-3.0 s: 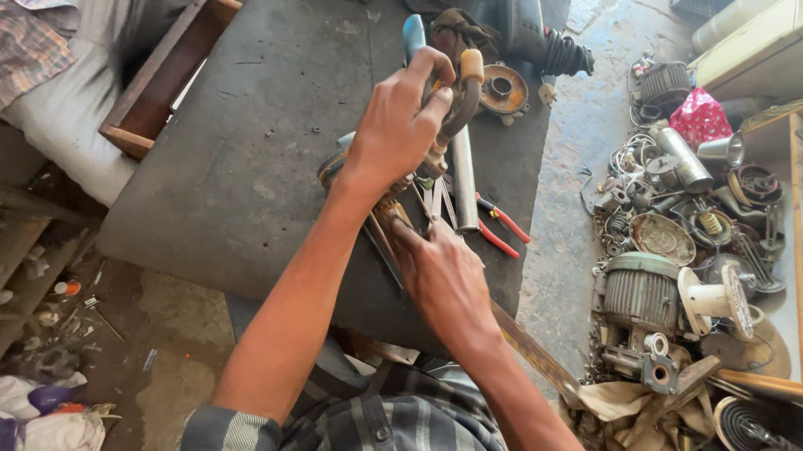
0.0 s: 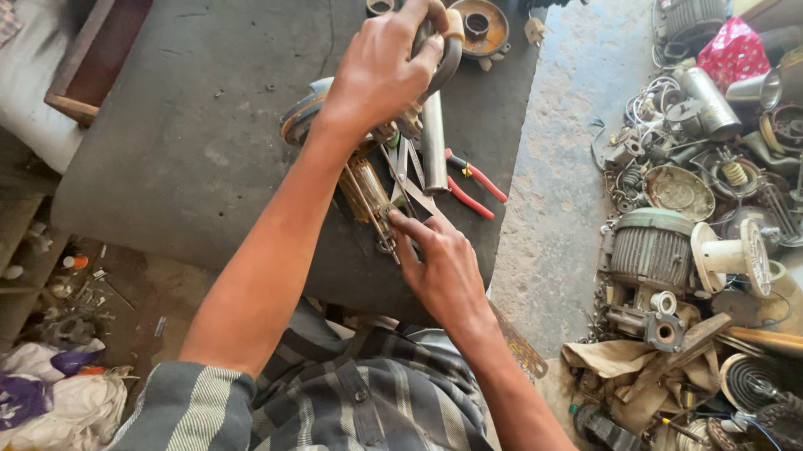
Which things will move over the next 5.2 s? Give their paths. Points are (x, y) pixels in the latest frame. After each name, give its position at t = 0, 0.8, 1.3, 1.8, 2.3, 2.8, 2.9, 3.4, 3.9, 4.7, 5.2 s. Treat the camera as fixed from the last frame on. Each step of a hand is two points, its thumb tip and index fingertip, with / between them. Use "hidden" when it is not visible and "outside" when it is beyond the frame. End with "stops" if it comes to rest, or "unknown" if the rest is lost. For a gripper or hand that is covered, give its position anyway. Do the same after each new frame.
rusty hacksaw blade: (469, 288) (459, 281) (468, 281) (467, 281) (453, 256) (456, 256) (462, 268) (451, 249) (453, 253) (458, 248) (463, 255)
right hand: (396, 228)/(388, 205) (396, 226)/(389, 205) (394, 226)/(388, 203) (392, 222)/(383, 199) (385, 208)/(377, 185) (390, 203)/(383, 185) (393, 206)/(385, 187) (386, 199)/(379, 181) (392, 204)/(387, 186) (395, 197)/(388, 181) (398, 195)/(392, 180)

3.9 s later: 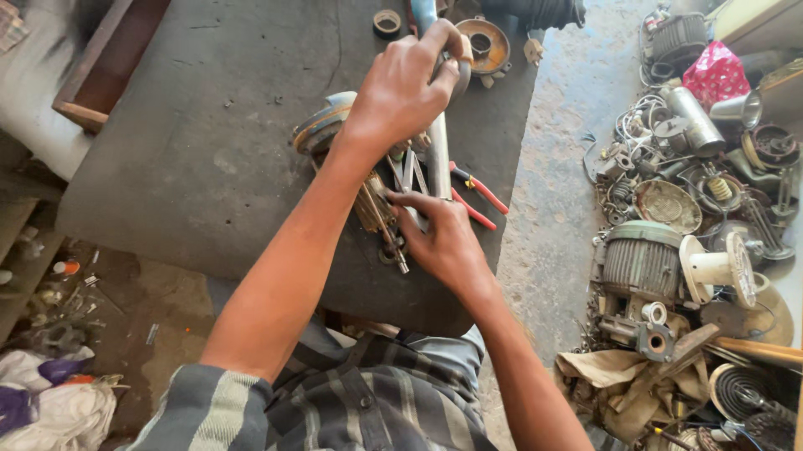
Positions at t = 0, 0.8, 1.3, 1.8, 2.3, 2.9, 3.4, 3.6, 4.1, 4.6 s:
rusty hacksaw blade: (457, 264) (461, 260) (466, 266) (452, 247) (469, 283) (469, 282) (475, 292) (467, 285) (475, 300) (476, 299)
left hand: (451, 63)/(452, 49) (455, 66)/(456, 50) (457, 64)/(456, 49) (456, 63)/(454, 50) (359, 172)/(347, 141) (384, 226)/(347, 173) stops
right hand: (398, 216)/(393, 198) (401, 209)/(394, 193) (404, 207)/(398, 192) (400, 202)/(393, 186) (423, 243)/(423, 222) (405, 231)/(400, 207) (409, 235)/(403, 213) stops

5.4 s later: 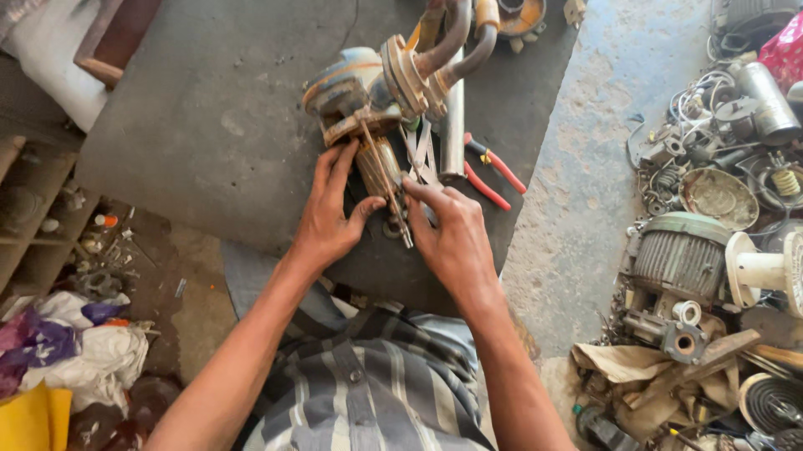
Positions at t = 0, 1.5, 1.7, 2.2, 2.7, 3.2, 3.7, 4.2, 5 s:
rusty hacksaw blade: (470, 266) (486, 276) (464, 242) (477, 254) (477, 264) (471, 250) (473, 235) (481, 254) (483, 247)
right hand: (413, 208)/(411, 184) (406, 205)/(399, 181) (404, 192)/(400, 171) (407, 192)/(401, 170) (400, 195)/(394, 172) (398, 194)/(392, 172) (404, 188)/(396, 165) (406, 197)/(394, 168) (403, 190)/(391, 163)

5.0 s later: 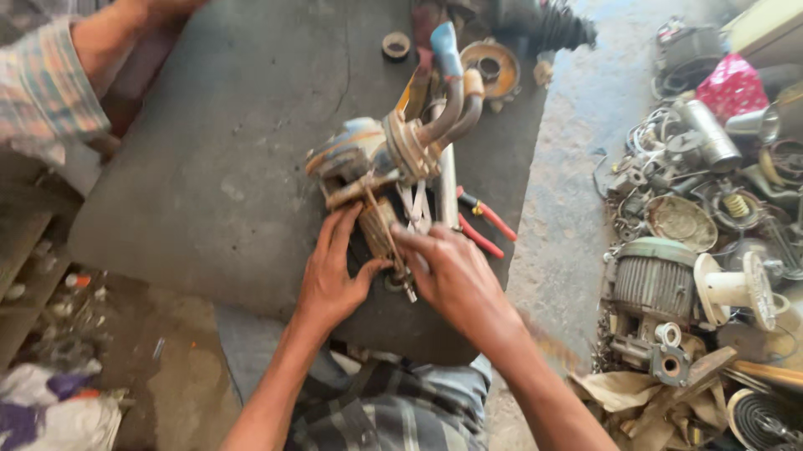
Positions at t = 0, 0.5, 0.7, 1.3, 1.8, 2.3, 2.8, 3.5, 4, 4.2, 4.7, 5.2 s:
rusty hacksaw blade: (487, 298) (483, 298) (483, 303) (491, 312) (484, 307) (469, 282) (492, 327) (496, 312) (495, 318) (491, 312) (495, 317) (489, 311)
right hand: (406, 248)/(393, 222) (404, 243)/(394, 218) (405, 247)/(397, 223) (422, 254)/(416, 233) (414, 250)/(406, 227) (402, 242)/(394, 218) (413, 277)/(404, 249) (418, 270)/(407, 241) (415, 275)/(403, 241) (415, 270)/(405, 239) stops

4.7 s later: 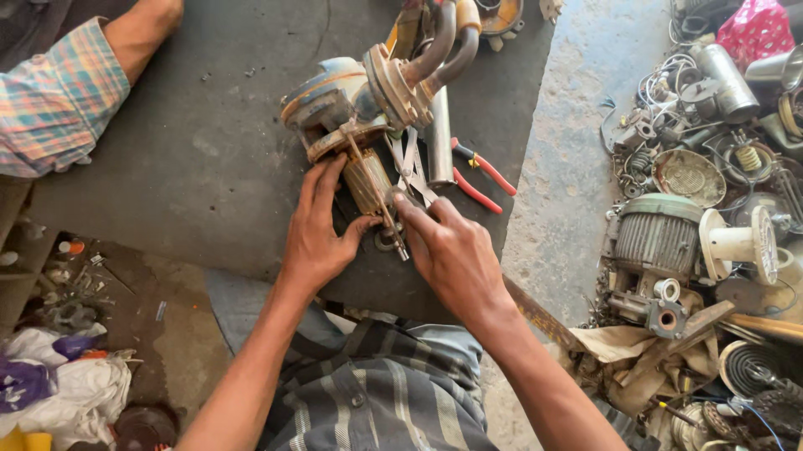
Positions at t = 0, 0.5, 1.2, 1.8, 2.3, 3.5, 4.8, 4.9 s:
rusty hacksaw blade: (489, 272) (484, 266) (487, 273) (479, 257) (464, 261) (447, 274) (492, 245) (495, 246)
right hand: (407, 224)/(393, 191) (407, 224)/(395, 191) (403, 227)/(388, 194) (404, 220)/(390, 190) (411, 208)/(414, 174) (404, 242)/(427, 231) (407, 213)/(411, 188) (407, 212)/(412, 187)

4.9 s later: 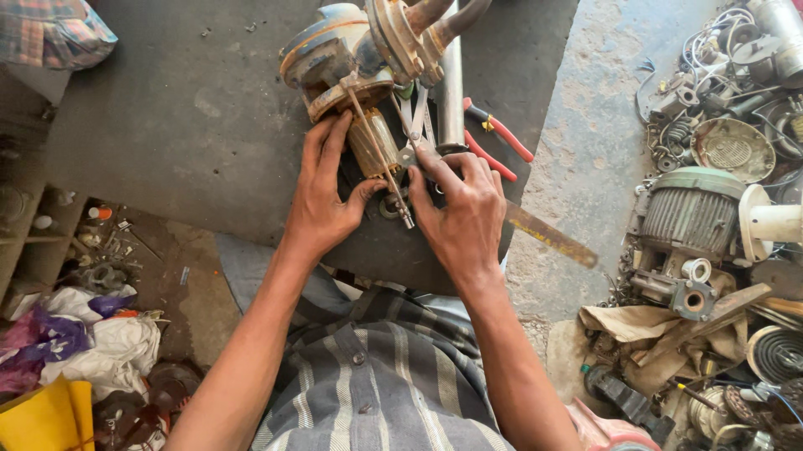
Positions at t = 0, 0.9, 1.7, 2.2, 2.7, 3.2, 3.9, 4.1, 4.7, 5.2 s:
rusty hacksaw blade: (504, 212) (502, 214) (495, 219) (498, 229) (501, 232) (496, 223) (490, 209) (492, 226) (485, 208) (496, 228)
right hand: (412, 175)/(417, 148) (408, 174)/(417, 147) (408, 178)/(417, 152) (408, 179)/(401, 156) (411, 177)/(404, 154) (408, 175)/(400, 151) (403, 166)/(395, 145) (406, 172)/(399, 150) (408, 168)/(400, 146) (410, 176)/(403, 154)

